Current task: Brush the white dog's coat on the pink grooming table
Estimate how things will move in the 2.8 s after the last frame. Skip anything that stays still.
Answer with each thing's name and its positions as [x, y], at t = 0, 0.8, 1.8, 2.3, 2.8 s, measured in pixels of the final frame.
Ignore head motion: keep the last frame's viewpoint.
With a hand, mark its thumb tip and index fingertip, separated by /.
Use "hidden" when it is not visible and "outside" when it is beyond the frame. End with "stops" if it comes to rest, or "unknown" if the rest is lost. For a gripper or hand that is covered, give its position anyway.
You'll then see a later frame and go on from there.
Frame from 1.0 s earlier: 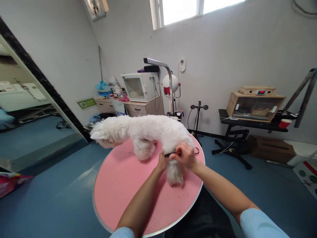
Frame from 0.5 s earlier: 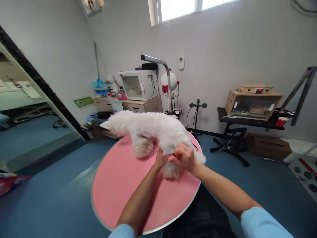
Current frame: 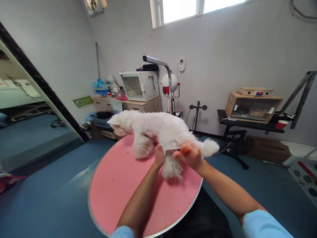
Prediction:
slicker brush with orange handle: [179, 151] hidden [183, 155] [191, 155] [214, 148]
fluffy white dog: [155, 128] [157, 129] [159, 126] [162, 126] [168, 127]
left hand: [160, 144]/[168, 145] [176, 155]/[173, 154] [166, 145]/[171, 148] [166, 144]/[171, 147] [170, 145]/[174, 147]

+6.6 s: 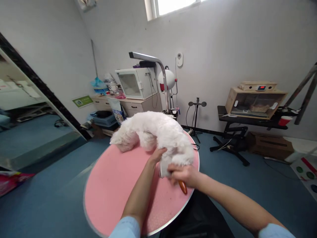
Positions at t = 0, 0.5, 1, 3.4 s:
slicker brush with orange handle: [177, 178] [176, 192] [169, 176] [164, 178]
fluffy white dog: [156, 129] [150, 133] [148, 133] [147, 132]
left hand: [167, 150]/[168, 147] [164, 148]/[167, 143] [161, 150]/[165, 146] [157, 154]/[160, 146]
right hand: [170, 188]/[174, 189] [172, 195]/[176, 195] [167, 186]/[166, 189] [162, 209]/[164, 213]

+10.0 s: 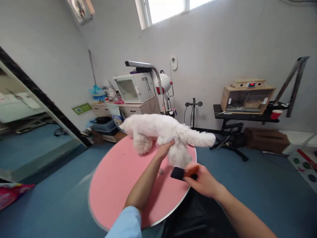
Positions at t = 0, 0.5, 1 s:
slicker brush with orange handle: [184, 173] [179, 137] [170, 163]
left hand: [173, 140]/[172, 137] [167, 149]/[168, 139] [167, 144]/[165, 144]
right hand: [190, 170]/[192, 169] [176, 142]/[177, 139] [173, 166]/[173, 166]

